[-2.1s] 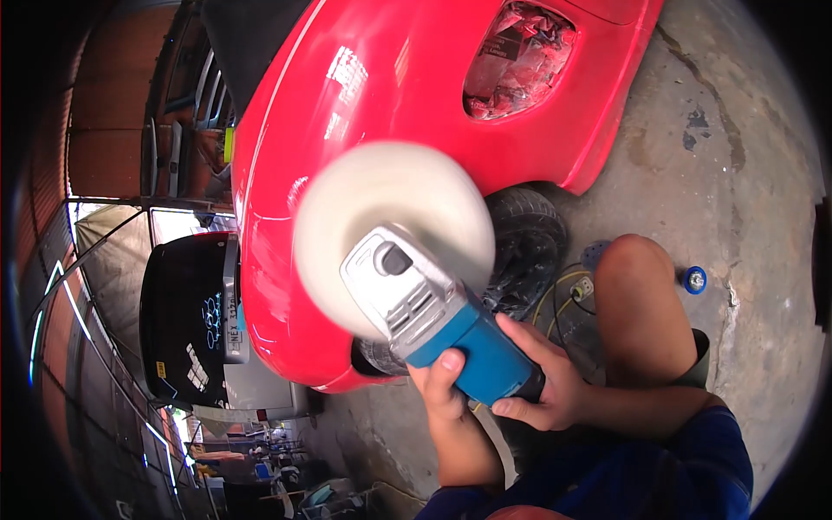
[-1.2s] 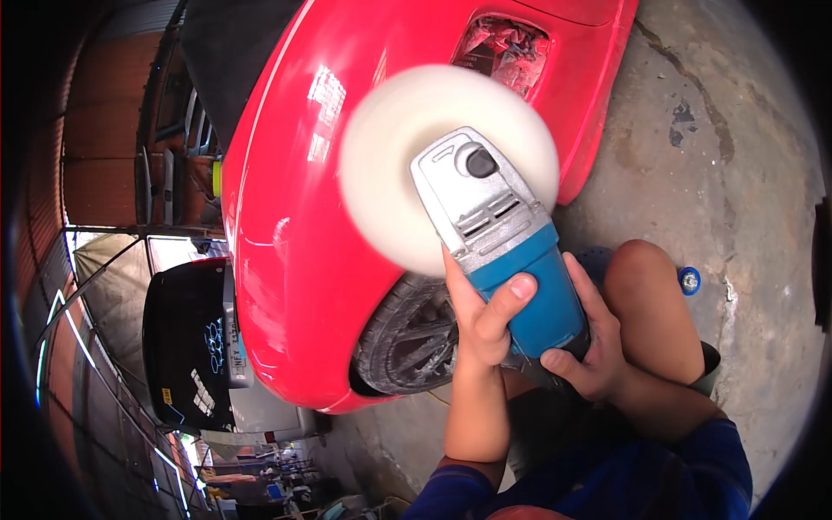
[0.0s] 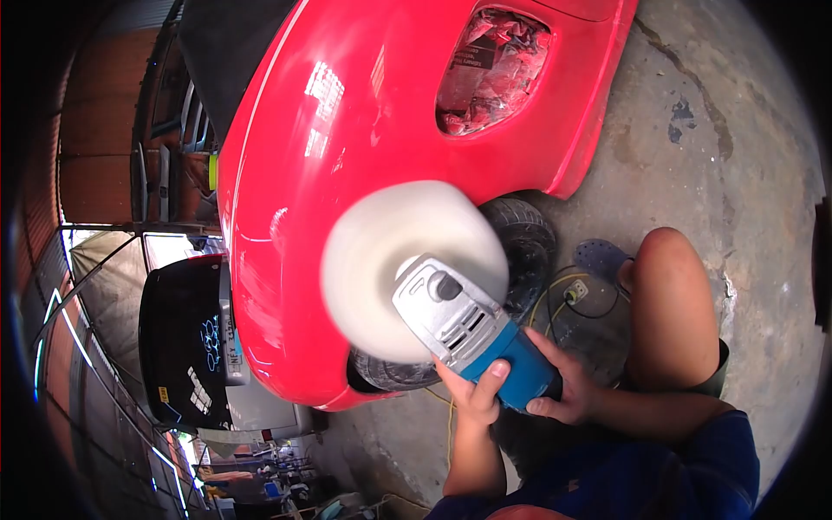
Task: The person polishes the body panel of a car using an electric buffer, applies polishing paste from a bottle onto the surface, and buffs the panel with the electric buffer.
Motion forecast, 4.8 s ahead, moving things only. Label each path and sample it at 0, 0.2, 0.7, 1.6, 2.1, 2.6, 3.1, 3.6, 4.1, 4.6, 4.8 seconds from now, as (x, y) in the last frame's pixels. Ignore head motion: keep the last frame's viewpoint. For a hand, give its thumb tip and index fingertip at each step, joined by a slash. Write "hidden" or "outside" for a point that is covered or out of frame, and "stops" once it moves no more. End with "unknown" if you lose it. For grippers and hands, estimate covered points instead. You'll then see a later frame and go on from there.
teal electric buffer with white pad: (494, 351) (518, 315) (520, 333) (334, 380) (279, 416) (255, 368) (255, 387) (265, 398) (267, 396) (240, 390) (241, 353)
left hand: (504, 361)/(466, 311) (531, 321)/(476, 269) (538, 333)/(482, 291) (309, 391)/(312, 340) (250, 423)/(270, 387) (222, 348)/(205, 340) (227, 379)/(204, 355) (232, 376)/(208, 361) (238, 392)/(217, 371) (215, 383)/(200, 356) (210, 329)/(190, 299)
right hand: (529, 405)/(531, 330) (544, 382)/(555, 297) (547, 388)/(552, 310) (384, 447)/(378, 357) (407, 500)/(383, 454) (406, 467)/(395, 436) (400, 472)/(388, 450) (395, 467)/(384, 444) (393, 476)/(390, 450) (374, 475)/(370, 448) (395, 465)/(390, 438)

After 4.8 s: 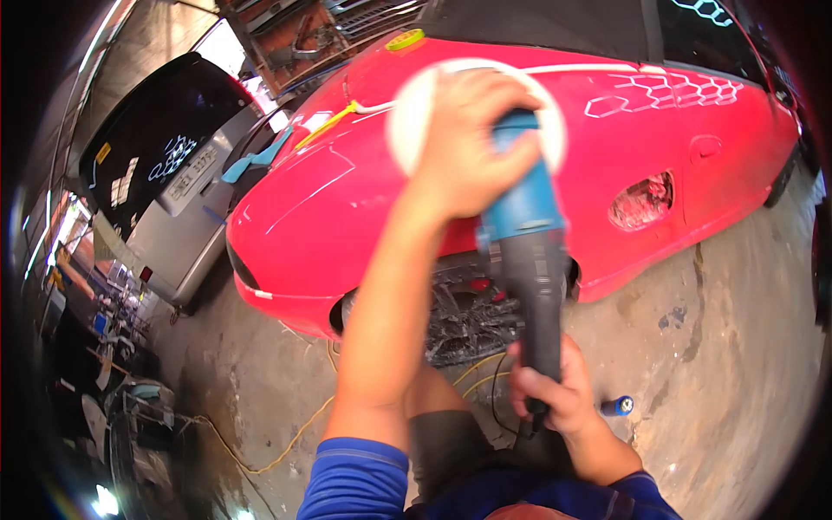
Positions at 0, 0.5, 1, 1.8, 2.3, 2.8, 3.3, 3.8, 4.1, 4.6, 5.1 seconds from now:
teal electric buffer with white pad: (517, 182) (526, 199) (362, 227) (480, 246) (571, 238) (442, 272) (349, 303) (418, 317) (523, 287) (560, 301) (376, 350)
left hand: (534, 144)/(532, 110) (563, 148)/(560, 125) (347, 185)/(349, 156) (491, 211)/(495, 172) (570, 298)/(545, 248) (432, 281)/(449, 257) (326, 311)/(364, 282) (409, 328)/(443, 289) (537, 306)/(541, 268) (572, 326)/(535, 265) (357, 347)/(372, 307)
right hand: (519, 375)/(514, 351) (511, 387)/(507, 371) (407, 400)/(414, 386) (489, 420)/(490, 402) (521, 424)/(516, 406) (448, 438)/(451, 428) (409, 442)/(412, 419) (466, 454)/(474, 426) (510, 438)/(517, 423) (498, 446)/(505, 435) (426, 441)/(429, 422)

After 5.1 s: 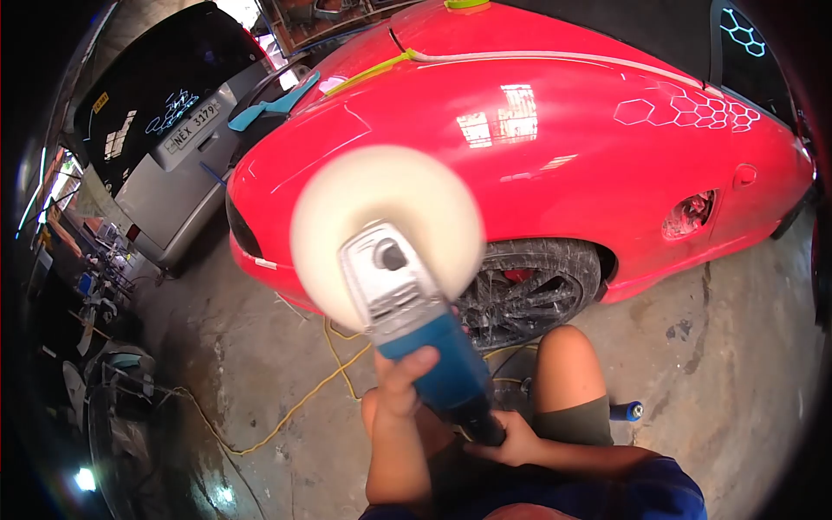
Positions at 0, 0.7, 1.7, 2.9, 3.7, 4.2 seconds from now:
teal electric buffer with white pad: (424, 348) (516, 274) (664, 251) (345, 187) (685, 128) (645, 59)
left hand: (427, 352)/(431, 296) (471, 255)/(538, 238) (663, 223)/(677, 243) (276, 187)/(380, 142) (647, 72)/(618, 139) outside/(591, 53)
right hand: (467, 450)/(468, 428) (546, 511)/(534, 463) (597, 473)/(600, 439) (444, 448)/(432, 395) (674, 395)/(660, 344) (687, 370)/(644, 312)

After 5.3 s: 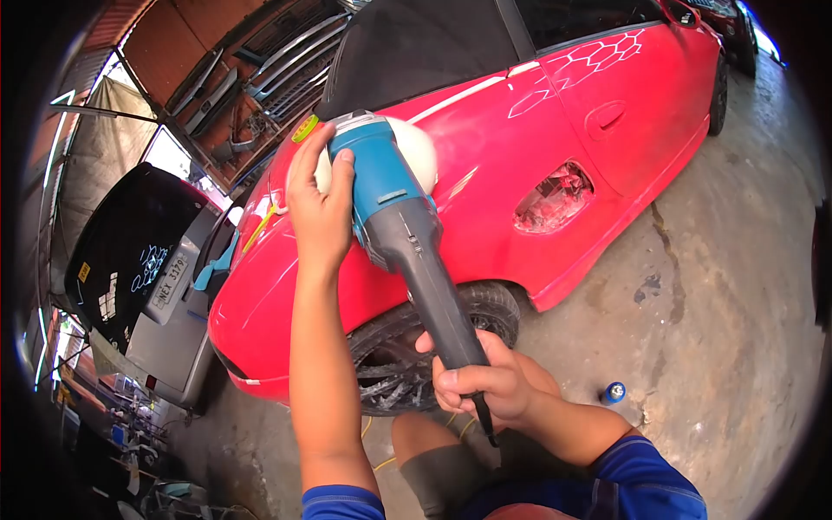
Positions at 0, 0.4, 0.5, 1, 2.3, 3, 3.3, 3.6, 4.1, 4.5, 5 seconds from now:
teal electric buffer with white pad: (381, 179) (365, 198) (358, 201) (337, 227) (368, 237) (420, 229) (398, 245) (376, 261) (431, 236) (397, 258) (445, 242)
left hand: (348, 151)/(334, 134) (339, 164)/(328, 132) (332, 171)/(320, 139) (313, 198)/(301, 164) (342, 210)/(330, 167) (398, 200)/(385, 152) (375, 217)/(360, 169) (356, 232)/(341, 189) (473, 303)/(470, 249) (441, 332)/(434, 273) (501, 319)/(486, 267)
right hand: (443, 382)/(419, 346) (437, 392)/(411, 361) (430, 396)/(406, 364) (412, 418)/(392, 384) (432, 427)/(413, 397) (466, 429)/(447, 400) (453, 437)/(435, 409) (441, 441)/(425, 412) (469, 434)/(456, 406) (455, 443)/(443, 417) (482, 441)/(476, 425)

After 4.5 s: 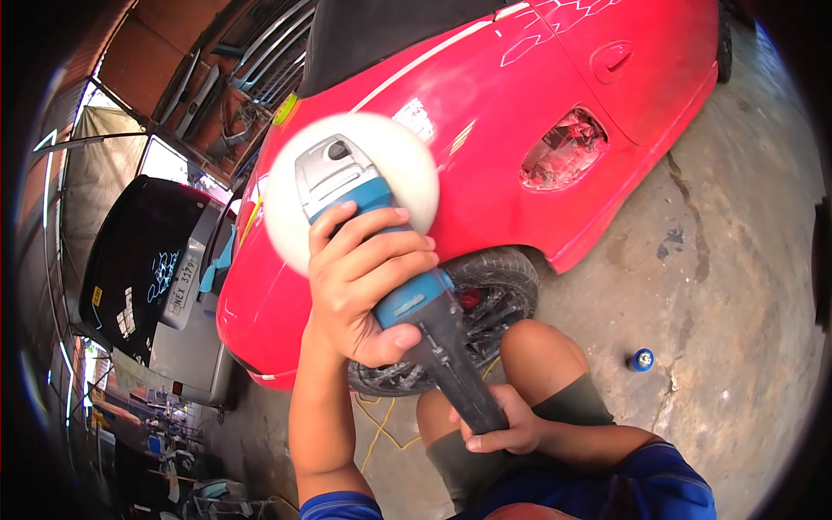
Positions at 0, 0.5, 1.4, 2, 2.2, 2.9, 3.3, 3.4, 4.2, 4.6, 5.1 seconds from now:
teal electric buffer with white pad: (377, 240) (433, 214) (433, 242) (400, 296) (406, 290) (415, 312) (451, 302) (464, 296) (416, 330) (384, 320) (349, 309)
left hand: (431, 335)/(422, 255) (508, 316)/(487, 242) (512, 345)/(491, 274) (473, 389)/(453, 328) (482, 383)/(462, 323) (485, 386)/(470, 345) (510, 370)/(502, 335) (519, 365)/(513, 332) (480, 387)/(468, 356) (440, 406)/(430, 356) (387, 403)/(389, 342)
right hand: (467, 446)/(452, 416) (497, 444)/(491, 425) (488, 448)/(496, 433) (471, 463)/(478, 451) (478, 458)/(486, 446) (477, 456)/(484, 445) (490, 442)/(494, 429) (494, 438)/(498, 425) (488, 448)/(492, 437) (471, 477)/(476, 463) (447, 481)/(456, 467)

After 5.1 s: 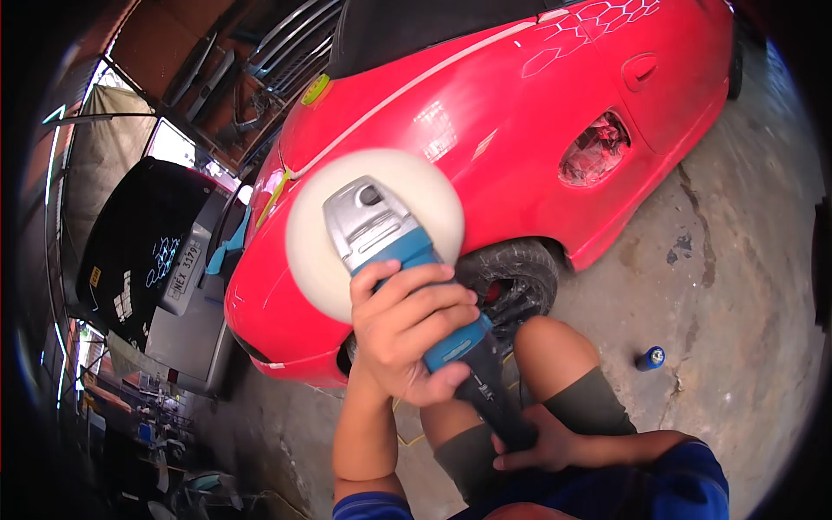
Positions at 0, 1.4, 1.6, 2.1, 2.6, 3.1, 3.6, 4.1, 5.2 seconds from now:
teal electric buffer with white pad: (408, 281) (399, 217) (378, 221) (390, 129) (382, 123) (386, 163) (447, 149) (417, 201) (466, 206)
left hand: (478, 370)/(464, 311) (441, 264)/(431, 206) (415, 284)/(404, 211) (360, 111)/(390, 105) (353, 106)/(384, 102) (367, 146)/(384, 135) (452, 136)/(443, 121) (442, 207)/(425, 171) (523, 240)/(488, 190)
right hand: (493, 467)/(501, 452) (505, 409)/(488, 422) (490, 404)/(483, 420) (495, 330)/(452, 317) (472, 336)/(446, 307) (489, 364)/(459, 340) (530, 356)/(501, 330) (522, 388)/(499, 364) (547, 396)/(530, 374)

